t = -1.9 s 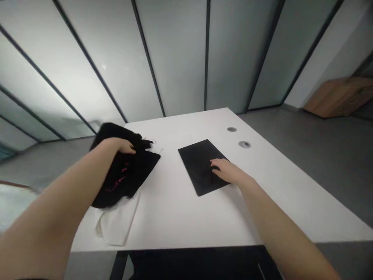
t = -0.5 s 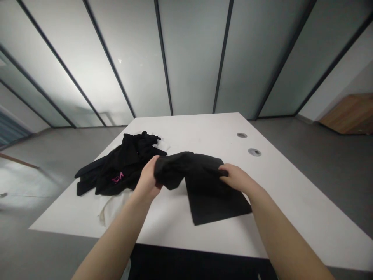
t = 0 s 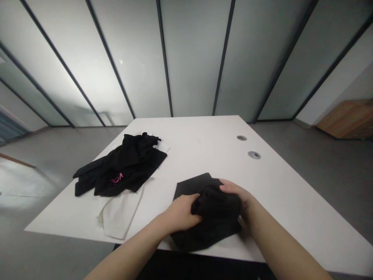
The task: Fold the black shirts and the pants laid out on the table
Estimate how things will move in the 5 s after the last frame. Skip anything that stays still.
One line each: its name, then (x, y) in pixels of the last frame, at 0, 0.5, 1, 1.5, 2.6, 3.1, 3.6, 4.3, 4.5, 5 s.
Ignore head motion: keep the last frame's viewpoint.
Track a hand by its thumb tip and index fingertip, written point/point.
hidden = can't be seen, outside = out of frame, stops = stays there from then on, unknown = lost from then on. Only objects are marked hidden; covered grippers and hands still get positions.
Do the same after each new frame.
black Nike T-shirt: (209, 214) (161, 176) (139, 158) (136, 164) (136, 164) (136, 164) (136, 164) (136, 164) (136, 164) (137, 160)
right hand: (218, 187)/(207, 186) (212, 163)/(214, 165) (203, 178)/(201, 170) (198, 169)/(197, 161) (198, 170)/(197, 161) (198, 170)/(197, 161) (199, 170)/(198, 161) (199, 167)/(193, 165) stops

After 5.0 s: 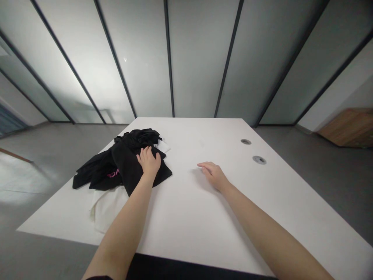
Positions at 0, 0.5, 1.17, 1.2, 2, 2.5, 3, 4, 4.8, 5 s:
black Nike T-shirt: (138, 159) (178, 170) (203, 175) (204, 176) (191, 195) (195, 183) (196, 182) (200, 174) (203, 155) (204, 155)
left hand: (157, 154)/(152, 147) (209, 193)/(214, 187) (161, 162)/(155, 161) (162, 162)/(155, 161) (171, 163)/(169, 159) (156, 155)/(156, 151) (159, 154)/(153, 151) (173, 157)/(174, 154) (165, 161)/(169, 153) (184, 171)/(189, 158)
right hand: (202, 168)/(196, 167) (205, 164)/(201, 160) (243, 160)/(243, 153) (243, 159)/(244, 152) (196, 174)/(191, 176) (220, 161)/(224, 153) (226, 159)/(237, 156) (216, 160)/(213, 153) (230, 161)/(228, 159) (214, 167)/(209, 158)

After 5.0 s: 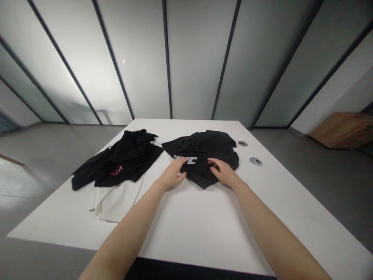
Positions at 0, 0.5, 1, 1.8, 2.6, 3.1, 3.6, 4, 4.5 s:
black Nike T-shirt: (204, 156) (203, 150) (203, 151) (204, 155) (201, 151) (204, 156) (205, 156) (206, 163) (206, 162)
left hand: (183, 172)/(188, 159) (177, 166)/(176, 165) (171, 166)/(171, 161) (174, 170)/(178, 168) (167, 167)/(174, 162) (172, 165)/(176, 165) (172, 159)/(174, 159) (163, 154)/(174, 163) (186, 176)/(187, 165)
right hand: (213, 168)/(208, 159) (207, 170)/(207, 168) (209, 168)/(216, 167) (209, 168)/(213, 172) (224, 165)/(222, 162) (231, 157)/(225, 159) (249, 152)/(244, 164) (267, 152)/(248, 159) (209, 170)/(207, 163)

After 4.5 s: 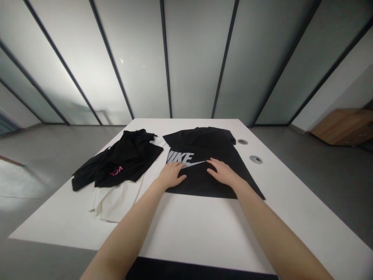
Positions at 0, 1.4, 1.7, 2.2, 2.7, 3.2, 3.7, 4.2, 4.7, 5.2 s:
black Nike T-shirt: (205, 161) (204, 185) (204, 185) (205, 187) (202, 206) (200, 202) stops
white garment: (117, 200) (115, 194) (115, 188) (119, 189) stops
left hand: (185, 175)/(186, 164) (159, 156)/(155, 152) (156, 151)/(151, 149) (181, 161)/(181, 152) (178, 160)/(173, 164) (168, 157)/(162, 153) (169, 156)/(166, 153) (171, 158)/(169, 154) (170, 155)/(169, 153) (169, 157)/(164, 152)
right hand: (208, 169)/(206, 162) (203, 170)/(206, 161) (202, 171)/(205, 161) (202, 173)/(205, 162) (200, 182)/(208, 183) (218, 157)/(226, 151) (217, 154)/(219, 155) unknown

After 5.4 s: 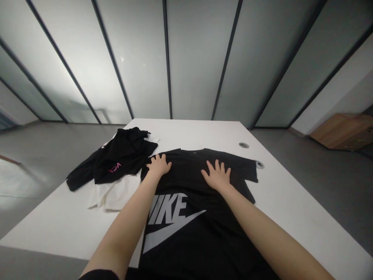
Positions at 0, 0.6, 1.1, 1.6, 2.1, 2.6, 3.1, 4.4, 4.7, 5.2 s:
black Nike T-shirt: (200, 208) (203, 213) (201, 199) (203, 199) (201, 199) stops
left hand: (170, 162)/(164, 157) (188, 167)/(180, 160) (187, 155)/(181, 149) (179, 155)/(177, 153) (169, 154)/(163, 151) (159, 152)/(157, 152) (161, 145)/(163, 144) (171, 161)/(169, 153) (167, 160)/(171, 153) (173, 153)/(175, 152)
right hand: (202, 170)/(208, 161) (205, 171)/(211, 163) (203, 155)/(207, 150) (218, 156)/(217, 154) (220, 157)/(227, 153) (221, 155)/(223, 152) (196, 162)/(200, 156) (188, 153)/(192, 153) (184, 152)/(185, 151) (186, 154)/(186, 147)

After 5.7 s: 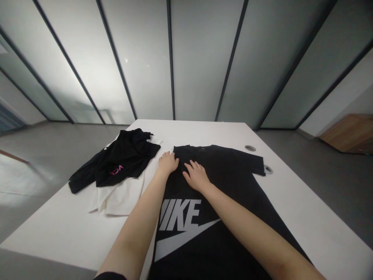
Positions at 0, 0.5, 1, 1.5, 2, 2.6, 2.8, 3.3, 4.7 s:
black Nike T-shirt: (207, 212) (211, 217) (211, 213) (209, 206) (208, 197) (205, 193) (204, 191) (204, 194) (203, 198)
left hand: (177, 159)/(175, 154) (181, 160)/(175, 153) (194, 166)/(188, 160) (193, 163)/(186, 155) (187, 157)/(181, 150) (186, 159)/(178, 153) (183, 159)/(176, 153) (184, 162)/(178, 155) (189, 168)/(183, 159)
right hand: (184, 172)/(185, 164) (185, 179)/(185, 170) (202, 170)/(196, 167) (198, 169)/(202, 162) (194, 163)/(196, 158) (195, 161)/(197, 157) (194, 160)/(195, 156) (230, 154)/(223, 148) (237, 156)/(238, 155)

